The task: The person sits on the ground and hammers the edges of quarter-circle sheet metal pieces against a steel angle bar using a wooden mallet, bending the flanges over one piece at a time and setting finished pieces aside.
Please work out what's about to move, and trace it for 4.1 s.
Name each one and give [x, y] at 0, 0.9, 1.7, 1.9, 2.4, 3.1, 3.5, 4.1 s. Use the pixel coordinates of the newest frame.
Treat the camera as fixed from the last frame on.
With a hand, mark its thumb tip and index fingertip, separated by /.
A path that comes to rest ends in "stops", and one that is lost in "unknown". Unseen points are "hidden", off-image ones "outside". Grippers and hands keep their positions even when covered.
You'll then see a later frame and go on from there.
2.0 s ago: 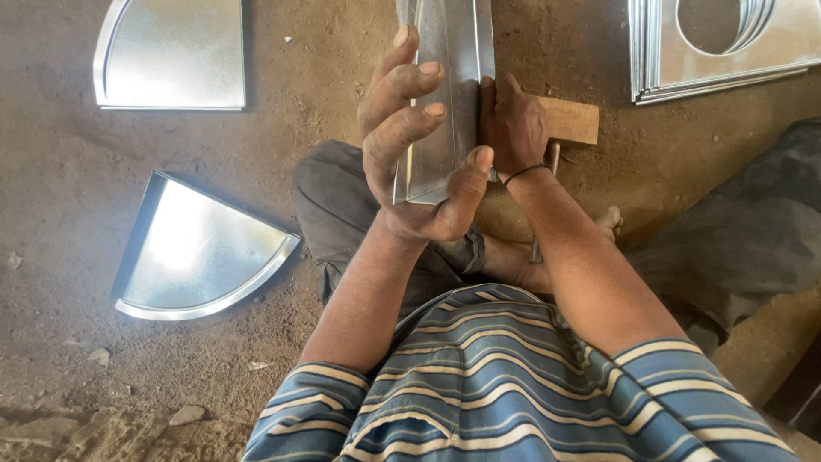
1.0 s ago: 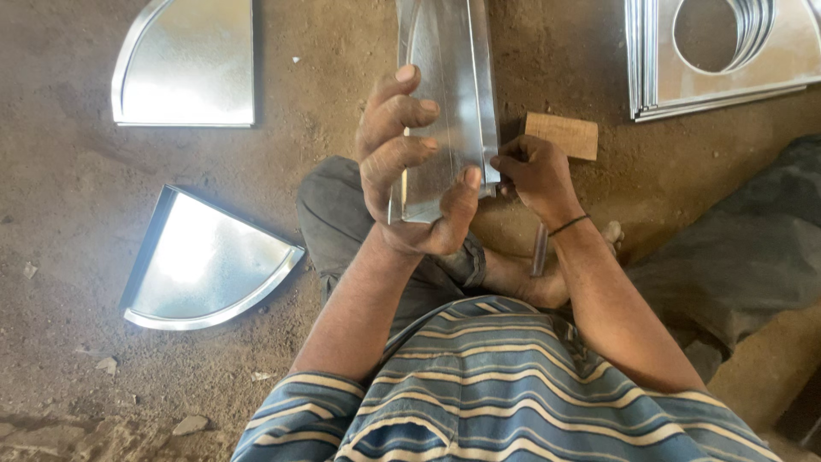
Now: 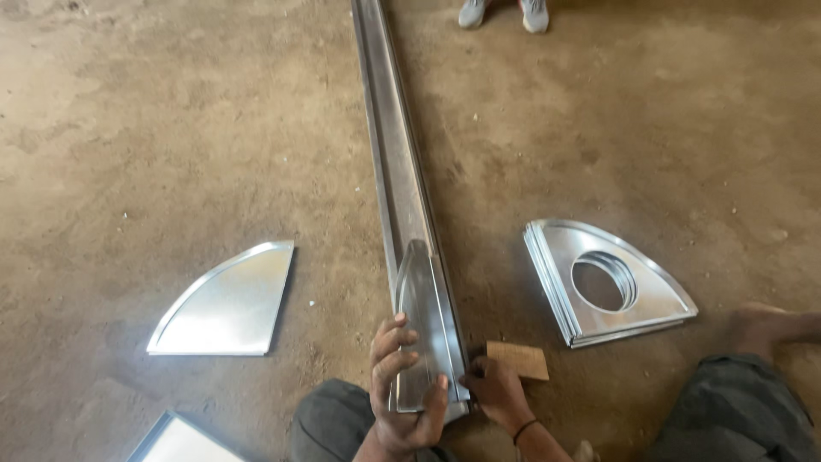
quarter-circle sheet metal piece: [427, 331] [429, 331] [426, 331] [428, 333] [432, 338] [435, 336] [442, 336] [454, 334]
wooden mallet: [517, 362] [517, 362] [513, 372] [515, 374] [573, 375] [589, 379] [577, 369] [548, 373]
left hand: [438, 378]/[413, 354] [441, 391]/[412, 369] [443, 388]/[411, 369] [444, 388]/[413, 369] [445, 392]/[415, 371] [444, 388]/[413, 367] [448, 383]/[416, 360] [454, 381]/[420, 357]
right hand: [461, 378]/[468, 383] [472, 387]/[479, 390] [513, 416]/[523, 408] [516, 439]/[520, 444] outside outside outside outside

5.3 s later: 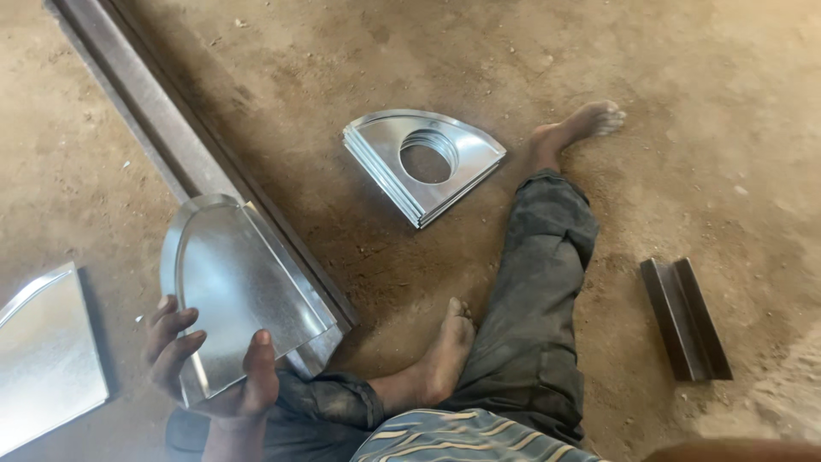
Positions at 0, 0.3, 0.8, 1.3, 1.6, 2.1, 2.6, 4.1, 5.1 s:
quarter-circle sheet metal piece: [240, 289] [227, 298] [217, 296] [221, 305] [226, 308] [223, 305] [227, 313] [259, 316] [230, 308]
wooden mallet: [530, 313] [606, 334] [372, 253] [390, 243] [420, 250] [382, 261] [426, 250] [312, 226] [316, 221]
left hand: [258, 337]/[193, 341] [259, 334]/[201, 334] [251, 340]/[192, 344] [251, 350]/[191, 356] [249, 348]/[190, 354] [246, 350]/[187, 354] [247, 344]/[190, 345] [278, 397]/[201, 381] [139, 236]/[194, 257]
right hand: [757, 370]/[743, 360] [633, 339]/[614, 348] [409, 345]/[416, 355] [426, 322]/[433, 335] [419, 343]/[421, 346] [413, 322]/[413, 337] [425, 329]/[423, 348] [340, 323]/[350, 320] [326, 299]/[336, 297]

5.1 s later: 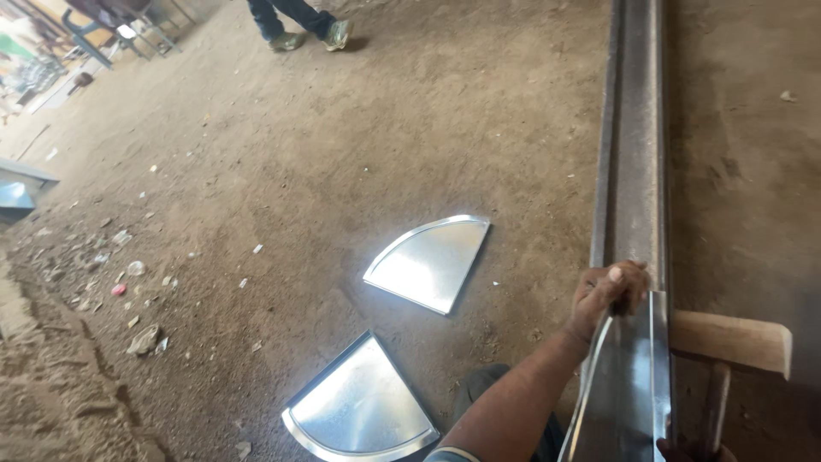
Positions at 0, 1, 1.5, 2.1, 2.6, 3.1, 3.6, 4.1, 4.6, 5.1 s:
quarter-circle sheet metal piece: [626, 379] [624, 405] [627, 396] [626, 398] [625, 405] [640, 409] [642, 416] [619, 433] [647, 422] outside
wooden mallet: [729, 346] [743, 358] [747, 354] [765, 287] [814, 318] outside [778, 339] [745, 344] [749, 339] [769, 461]
left hand: [616, 273]/[626, 311] [635, 291]/[627, 320] [639, 290]/[628, 319] [633, 292]/[622, 321] [632, 296]/[626, 320] [637, 305]/[621, 332] [634, 310]/[624, 337] [618, 314]/[649, 332] [644, 454]/[613, 434] [639, 456]/[605, 440]
right hand: [666, 424]/[676, 431] [678, 455]/outside [700, 451]/outside [762, 421]/[750, 437] outside outside [798, 438]/outside [684, 430]/[695, 446] [700, 435]/[704, 443] outside

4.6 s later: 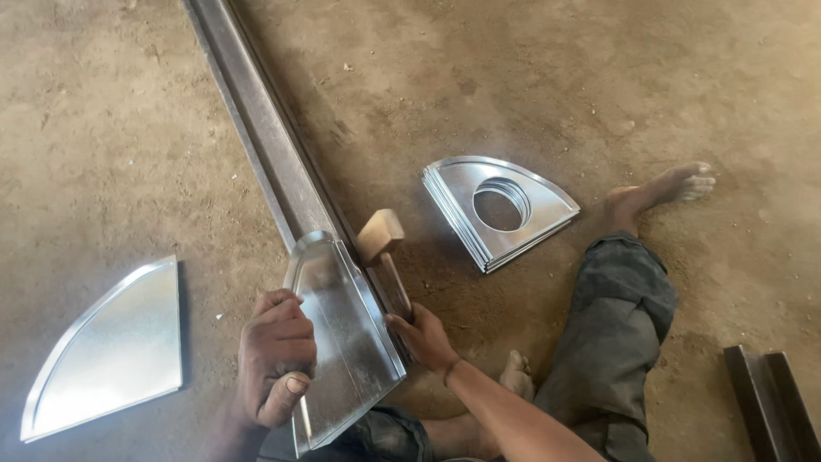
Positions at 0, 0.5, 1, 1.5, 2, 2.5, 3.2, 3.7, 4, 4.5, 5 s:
quarter-circle sheet metal piece: [343, 340] [347, 351] [356, 356] [364, 356] [375, 357] [378, 358] [375, 360] [378, 361] [353, 356] [353, 353] [362, 348]
wooden mallet: [380, 240] [428, 304] [423, 318] [433, 310] [434, 311] [439, 298] [408, 290] [405, 283] [407, 295] [509, 227] [536, 241]
left hand: [299, 374]/[303, 373] [294, 379]/[299, 382] [297, 377]/[309, 383] [311, 383]/[319, 381] [324, 383]/[335, 378] [331, 382]/[327, 384] [335, 361]/[335, 374] [342, 365]/[336, 373] [327, 371]/[314, 371] [328, 374]/[310, 377] [339, 372]/[323, 372]
right hand: [389, 319]/[396, 322] [447, 384]/[460, 393] [448, 392]/[459, 396] [449, 388]/[461, 391] [451, 389]/[462, 394] [454, 373]/[456, 374] [436, 368]/[431, 369] [440, 367]/[433, 372] [444, 364]/[443, 385] [488, 338]/[474, 338] [474, 337]/[462, 346]

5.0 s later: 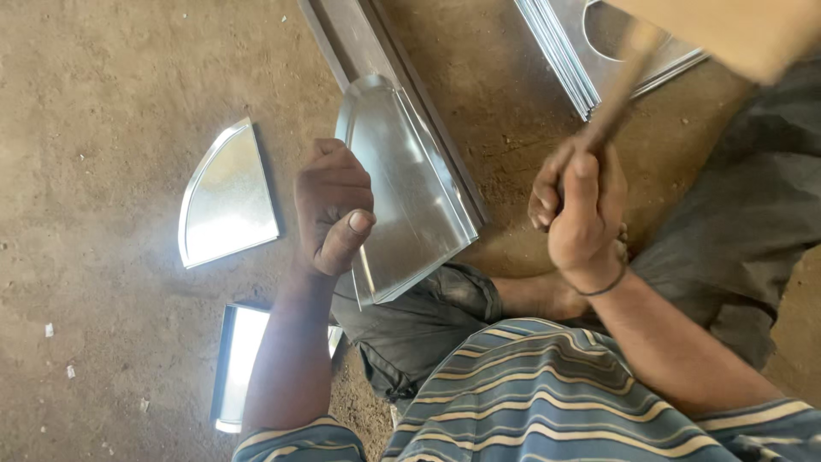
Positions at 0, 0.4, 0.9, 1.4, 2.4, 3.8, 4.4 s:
quarter-circle sheet metal piece: [402, 195] [403, 196] [410, 197] [423, 200] [427, 189] [426, 188] [420, 183]
wooden mallet: [686, 28] [665, 56] [534, 134] [524, 169] [499, 144] [585, 94] [555, 72]
left hand: [368, 221]/[364, 222] [369, 223]/[364, 226] [367, 220]/[366, 225] [372, 222]/[365, 231] [371, 225]/[367, 225] [366, 241]/[362, 236] [358, 250]/[355, 242]
right hand: [559, 185]/[542, 197] [573, 206]/[555, 221] [544, 237]/[543, 251] [556, 231]/[550, 243] [531, 205]/[524, 213] [532, 174]/[526, 201] [516, 156]/[512, 179]

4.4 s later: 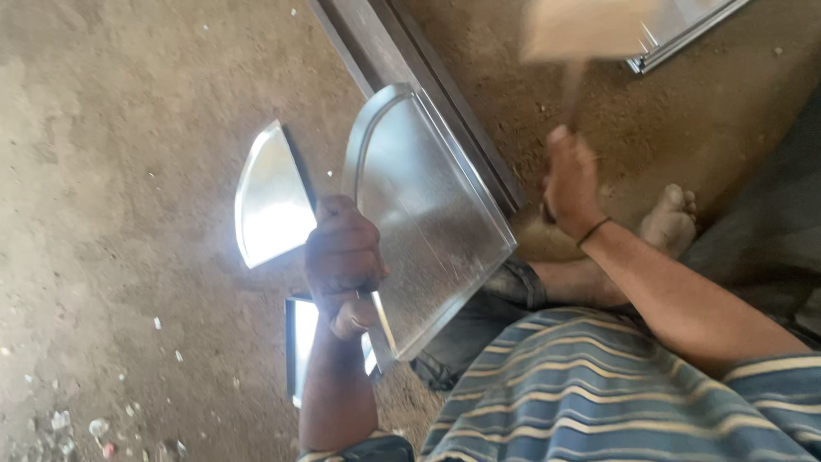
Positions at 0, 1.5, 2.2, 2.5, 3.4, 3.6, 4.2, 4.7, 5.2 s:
quarter-circle sheet metal piece: [423, 221] [414, 214] [412, 208] [412, 207] [406, 225] [410, 224] [403, 241] [405, 240] [395, 240]
wooden mallet: [588, 33] [510, 93] [629, 79] [637, 110] [528, 178] [612, 127] [561, 105] [565, 54] [472, 70]
left hand: [360, 312]/[371, 277] [346, 297]/[356, 265] [345, 267]/[352, 237] [343, 262]/[353, 233] [352, 271]/[357, 240] [354, 278]/[357, 245] [351, 316]/[353, 278] [354, 325]/[354, 289] [349, 333]/[353, 290]
right hand: [548, 137]/[548, 160] [537, 162]/[542, 173] [570, 193]/[578, 205] [565, 221]/[576, 229] [547, 257]/[570, 257] [556, 242]/[575, 244] [537, 206]/[550, 211] [520, 178]/[531, 180] [498, 164]/[517, 170]

